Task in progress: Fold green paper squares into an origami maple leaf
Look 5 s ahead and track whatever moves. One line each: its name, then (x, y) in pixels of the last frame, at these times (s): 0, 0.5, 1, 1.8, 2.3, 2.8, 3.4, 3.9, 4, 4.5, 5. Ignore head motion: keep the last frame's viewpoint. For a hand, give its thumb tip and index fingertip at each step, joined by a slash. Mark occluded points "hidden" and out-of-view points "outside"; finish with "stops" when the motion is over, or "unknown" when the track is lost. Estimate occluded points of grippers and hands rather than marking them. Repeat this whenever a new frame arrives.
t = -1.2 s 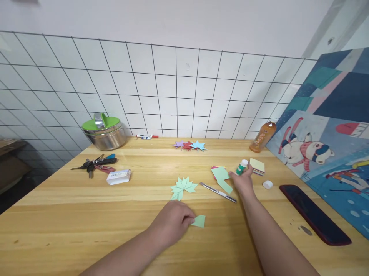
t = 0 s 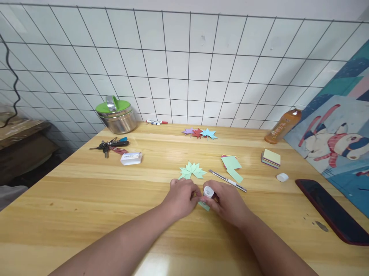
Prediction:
green paper strip (leaf stem): (204, 205) (206, 203) (204, 204) (205, 204) (205, 204) (208, 197) (201, 185) (194, 174) (195, 175) stops
green and white glue stick: (208, 192) (217, 192) (213, 194) (208, 199) (231, 183) (255, 159) (256, 162) stops
left hand: (199, 196)/(199, 199) (199, 196)/(200, 199) (200, 196)/(200, 199) (199, 197)/(199, 200) (200, 198)/(201, 198) (200, 193)/(205, 193) (202, 185)/(200, 186) (195, 174)/(197, 172) (196, 176)/(197, 174) (199, 178)/(199, 177) (199, 179)/(197, 179)
right hand: (203, 196)/(207, 195) (209, 194)/(215, 194) (206, 196)/(211, 194) (202, 202)/(205, 200) (231, 179)/(231, 179) (250, 161)/(252, 156) (250, 166)/(255, 163) (202, 188)/(203, 182) (202, 187)/(201, 185) (204, 182)/(202, 188) (200, 184)/(200, 188)

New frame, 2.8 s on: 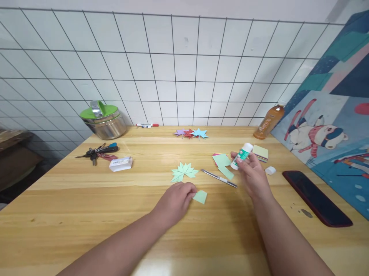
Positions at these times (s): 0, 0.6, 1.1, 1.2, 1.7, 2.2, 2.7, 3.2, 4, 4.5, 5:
green paper strip (leaf stem): (199, 196) (192, 185) (185, 175) (185, 176) (187, 178) stops
left hand: (192, 193)/(196, 193) (193, 186)/(191, 186) (185, 175)/(187, 173) (186, 176)/(188, 175) (189, 179)/(189, 178) (189, 180)/(188, 180) (189, 180)/(187, 184) (191, 182)/(189, 187) (191, 181)/(187, 185) (192, 182)/(191, 188) (191, 181)/(190, 182)
right hand: (238, 158)/(240, 153) (240, 162)/(245, 159) (193, 188)/(194, 183) (193, 187)/(192, 185) (195, 182)/(194, 188) (191, 184)/(191, 189) (192, 185)/(191, 192) (192, 185)/(192, 194) (190, 184)/(191, 188) (192, 183)/(193, 195) (192, 183)/(191, 189)

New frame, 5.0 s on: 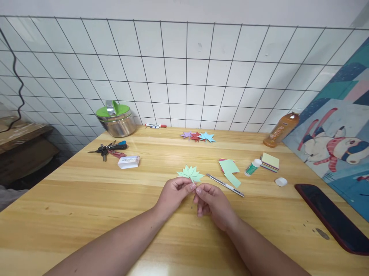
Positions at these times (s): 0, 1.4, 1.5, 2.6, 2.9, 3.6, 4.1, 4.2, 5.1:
green paper strip (leaf stem): (193, 182) (194, 185) (194, 185) (196, 187) stops
left hand: (196, 186)/(196, 186) (195, 183)/(193, 187) (195, 184)/(194, 188) (197, 187)/(196, 191) (197, 187)/(196, 191) (196, 187)/(197, 191) (196, 188)/(197, 194) (196, 187)/(195, 192) (195, 187)/(194, 189)
right hand: (197, 188)/(196, 193) (196, 190)/(195, 191) (195, 189)/(195, 194) (197, 192)/(195, 201) (198, 192)/(197, 201) (198, 192)/(196, 201) (198, 193)/(197, 202) (198, 191)/(194, 197) (196, 192)/(196, 197)

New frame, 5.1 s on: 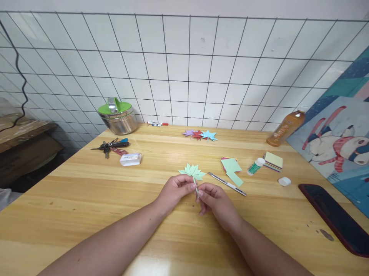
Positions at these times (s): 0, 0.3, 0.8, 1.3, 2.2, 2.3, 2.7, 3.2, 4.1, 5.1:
green paper strip (leaf stem): (196, 187) (196, 189) (199, 190) (204, 190) (204, 188) (205, 187) (201, 187) (202, 193) stops
green and white glue stick: (256, 166) (256, 166) (256, 166) (256, 166) (256, 166) (256, 166) (256, 166) (256, 166) (218, 183) (207, 185)
green origami maple leaf: (192, 172) (192, 172) (192, 172) (192, 172) (192, 172) (192, 172) (192, 172) (195, 173) (184, 179) (191, 189)
left hand: (197, 185)/(196, 187) (198, 186)/(195, 189) (201, 192)/(198, 196) (204, 196)/(203, 191) (202, 193)/(201, 196) (202, 192)/(201, 194) (201, 193)/(201, 193) (190, 184)/(193, 171) (180, 176)/(186, 171) (194, 201)/(197, 183)
right hand: (198, 190)/(197, 195) (199, 191)/(197, 191) (198, 193)/(198, 191) (204, 186)/(206, 190) (201, 188)/(206, 192) (203, 186)/(207, 190) (207, 182)/(207, 185) (273, 170)/(291, 162) (218, 180)/(210, 184) (206, 183)/(206, 183)

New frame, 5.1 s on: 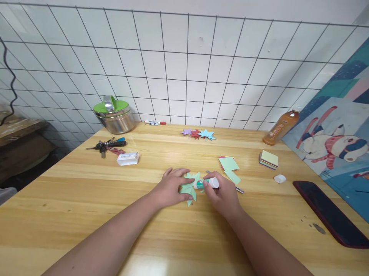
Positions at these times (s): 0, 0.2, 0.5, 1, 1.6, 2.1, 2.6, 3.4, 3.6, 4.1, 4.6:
green and white glue stick: (206, 183) (203, 181) (198, 176) (197, 178) (201, 177) (203, 176) (204, 177) (196, 173) (194, 174) (200, 175) (199, 178)
right hand: (205, 182)/(204, 182) (200, 179)/(203, 180) (195, 176)/(198, 178) (195, 177)/(199, 180) (199, 175)/(202, 178) (201, 174)/(204, 177) (203, 175)/(205, 177) (193, 172)/(197, 174) (192, 173)/(195, 175) (199, 171)/(201, 175) (195, 178)/(200, 180)

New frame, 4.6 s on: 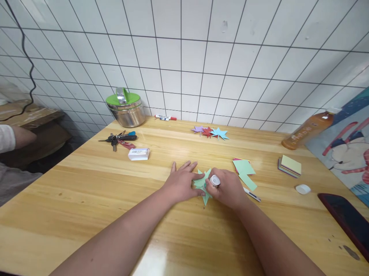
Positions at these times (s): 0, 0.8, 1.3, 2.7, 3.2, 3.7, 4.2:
green and white glue stick: (214, 182) (216, 184) (223, 180) (215, 176) stops
left hand: (205, 195)/(205, 176) (206, 196)/(205, 176) (206, 196)/(206, 176) (201, 189)/(203, 177) (201, 188)/(203, 178) (199, 185)/(203, 177) (200, 185)/(203, 178)
right hand: (208, 180)/(213, 183) (212, 181)/(216, 185) (220, 175)/(221, 179) (211, 173)/(214, 175) (208, 175)/(212, 177) (212, 174)/(214, 176) (208, 176)/(211, 178)

